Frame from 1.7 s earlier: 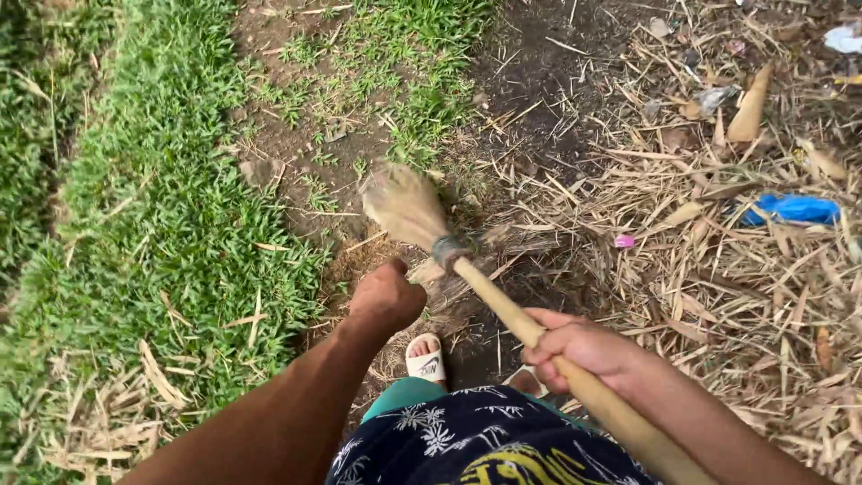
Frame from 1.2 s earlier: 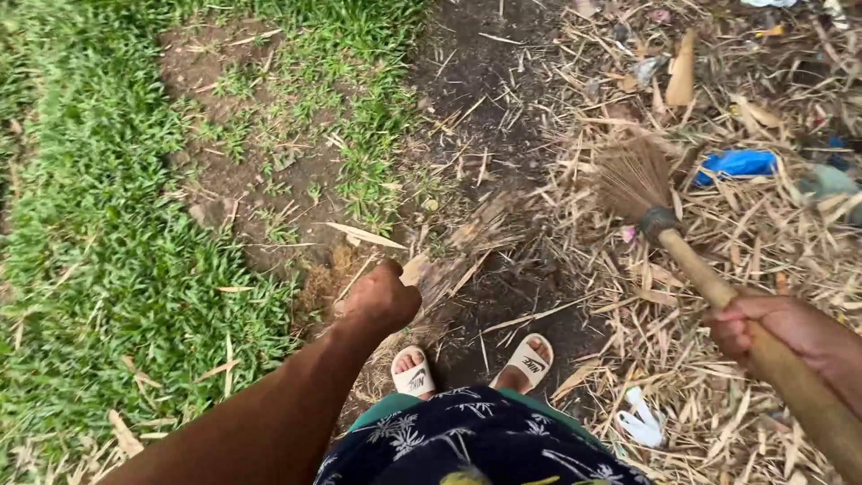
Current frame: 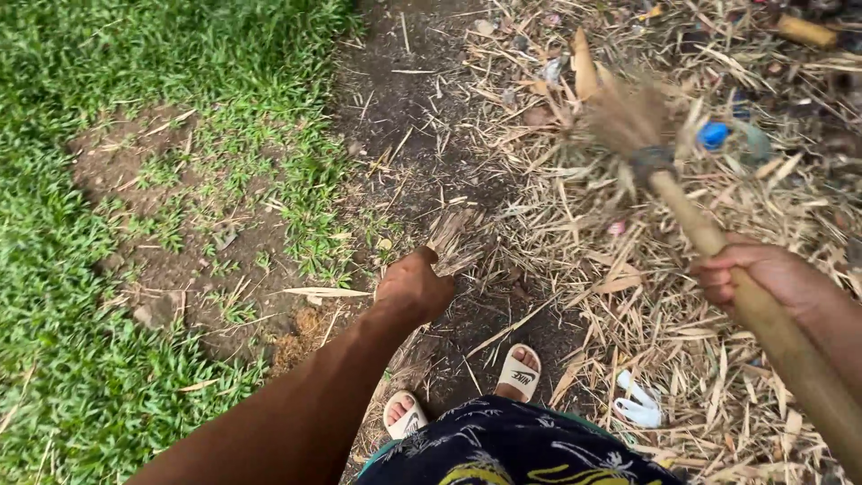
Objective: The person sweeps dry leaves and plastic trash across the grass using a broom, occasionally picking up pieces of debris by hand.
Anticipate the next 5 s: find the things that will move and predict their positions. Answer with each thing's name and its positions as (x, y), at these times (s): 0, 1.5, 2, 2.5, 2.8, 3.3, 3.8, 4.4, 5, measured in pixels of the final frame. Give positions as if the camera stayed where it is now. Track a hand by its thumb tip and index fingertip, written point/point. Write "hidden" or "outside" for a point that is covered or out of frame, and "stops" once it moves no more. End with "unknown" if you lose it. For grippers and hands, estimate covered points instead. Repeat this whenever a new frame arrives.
stick broom with wooden handle: (687, 216) (413, 374) (435, 369) (473, 373) (522, 386) (497, 407) (505, 445) (745, 419) outside
left hand: (447, 283)/(429, 259) (296, 390)/(269, 362) (320, 410)/(296, 373) (302, 476)/(282, 445) outside outside outside outside outside
right hand: (707, 253)/(696, 247) (449, 418)/(441, 391) (494, 440)/(487, 392) (498, 408)/(488, 394) (575, 442)/(557, 396) (523, 430)/(521, 428) outside/(531, 454) (809, 483)/(769, 451) outside

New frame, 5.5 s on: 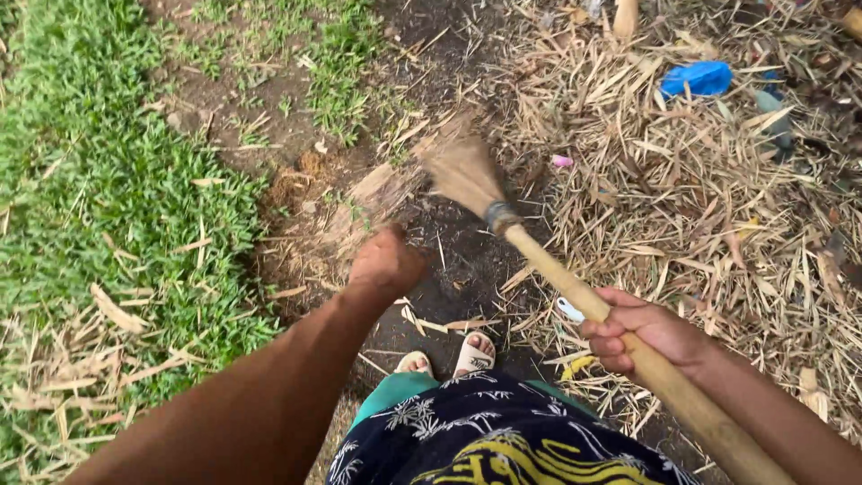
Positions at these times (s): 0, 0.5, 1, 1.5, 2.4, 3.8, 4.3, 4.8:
stick broom with wooden handle: (550, 267) (374, 324) (588, 350) (556, 435) outside outside outside outside
white plastic bag: (570, 310) (570, 310) (570, 310) (570, 310) (570, 310) (570, 310) (570, 310) outside
left hand: (418, 255)/(401, 232) (314, 321)/(290, 311) (362, 344)/(344, 315) (475, 437)/(434, 404) outside outside outside outside
right hand: (603, 320)/(575, 295) (395, 342)/(390, 340) (638, 400)/(621, 360) (598, 480)/(565, 446) outside outside outside outside

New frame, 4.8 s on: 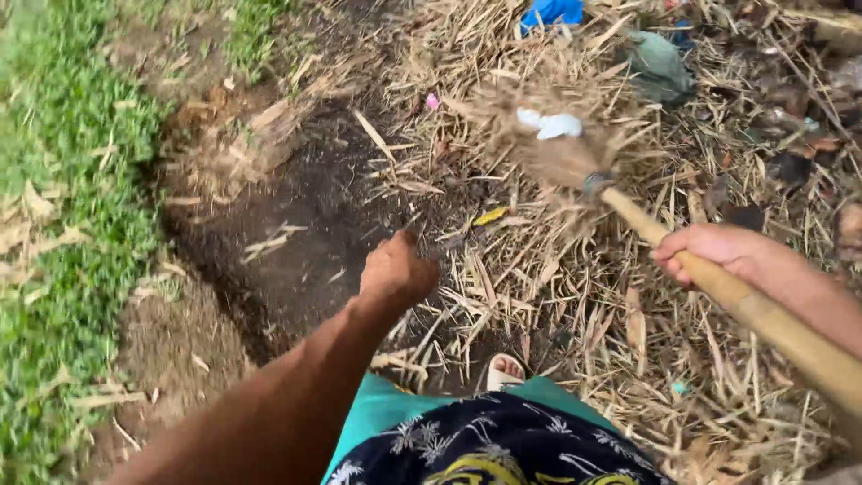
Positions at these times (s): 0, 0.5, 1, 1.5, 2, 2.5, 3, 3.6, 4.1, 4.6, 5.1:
stick broom with wooden handle: (638, 221) (658, 283) (620, 433) (598, 474) outside outside outside (739, 484) outside outside outside
white plastic bag: (552, 124) (663, 108) stops
left hand: (427, 265)/(405, 239) (472, 368)/(450, 336) (424, 462)/(411, 422) outside/(397, 467) outside outside outside outside outside outside outside
right hand: (663, 251)/(661, 260) (703, 354)/(687, 337) (648, 483)/(650, 482) outside outside outside outside outside outside outside outside

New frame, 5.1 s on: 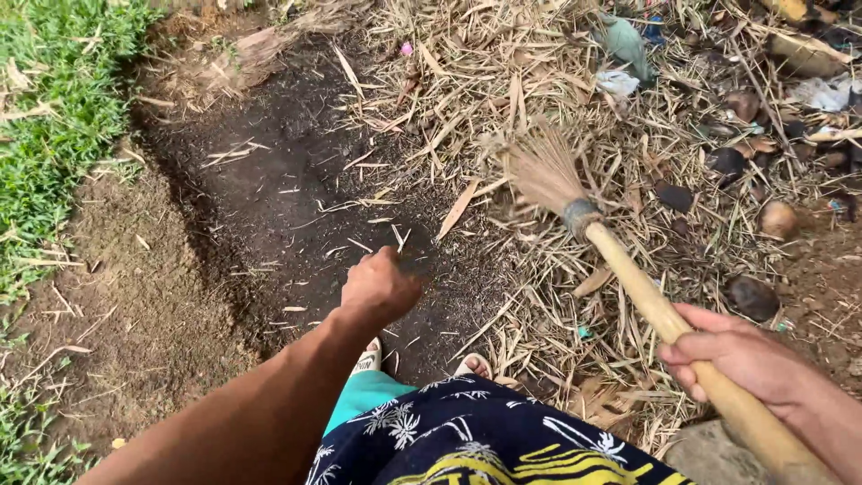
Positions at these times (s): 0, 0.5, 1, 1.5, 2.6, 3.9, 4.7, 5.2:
stick broom with wooden handle: (629, 276) (471, 234) (424, 150) (359, 25) outside outside outside outside
left hand: (418, 279)/(397, 262) (393, 255)/(374, 241) (306, 131)/(296, 128) (272, 74)/(263, 76) outside outside outside outside
right hand: (666, 350)/(652, 316) (494, 280)/(484, 267) (440, 167)/(446, 169) (383, 45)/(383, 52) outside outside outside outside

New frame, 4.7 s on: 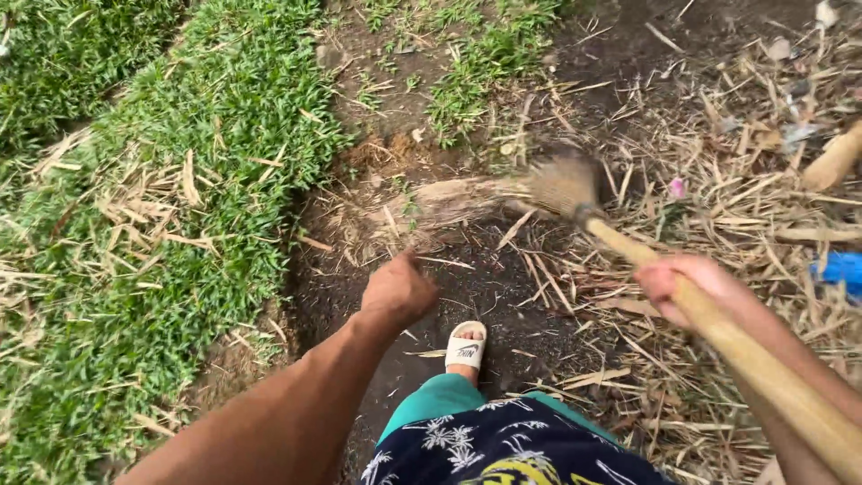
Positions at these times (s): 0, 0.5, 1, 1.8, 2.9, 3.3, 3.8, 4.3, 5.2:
stick broom with wooden handle: (625, 245) (834, 399) (583, 477) outside outside outside outside outside outside
left hand: (432, 279)/(412, 270) (563, 376)/(535, 349) outside outside outside outside outside outside outside
right hand: (652, 261)/(634, 260) outside/(854, 461) outside outside outside outside outside outside outside

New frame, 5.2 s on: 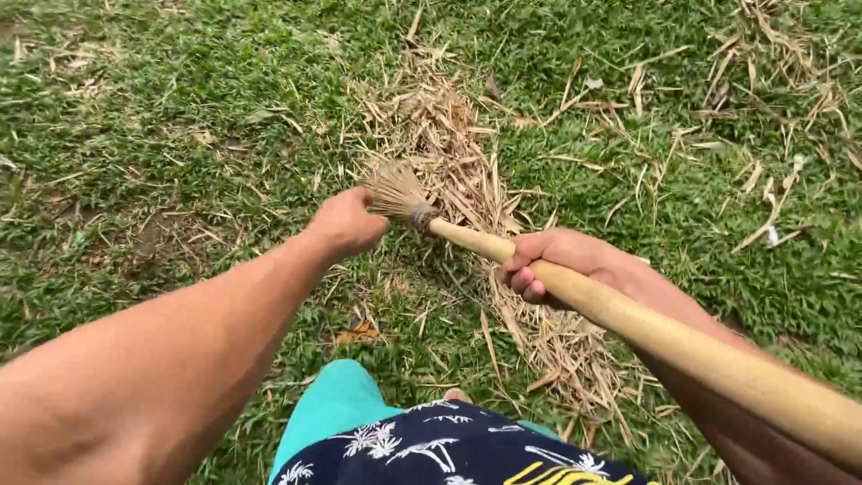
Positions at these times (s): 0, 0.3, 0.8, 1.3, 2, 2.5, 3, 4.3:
stick broom with wooden handle: (485, 244) (434, 134) (364, 66) (323, 70) (258, 103) (161, 76) (208, 75) outside
small pile of dry leaves: (458, 182) (458, 182) (458, 182) (353, 28) (306, 63) (545, 291) stops
left hand: (369, 226)/(367, 196) (411, 153)/(411, 138) (352, 74)/(361, 78) (312, 78)/(326, 90) (215, 52)/(238, 61) (161, 26)/(177, 36) (141, 14)/(163, 27) outside
right hand: (513, 255)/(504, 262) (450, 146)/(433, 147) (361, 75)/(361, 78) (314, 90)/(310, 95) (227, 118)/(252, 121) (133, 87)/(162, 93) (169, 83)/(209, 93) outside

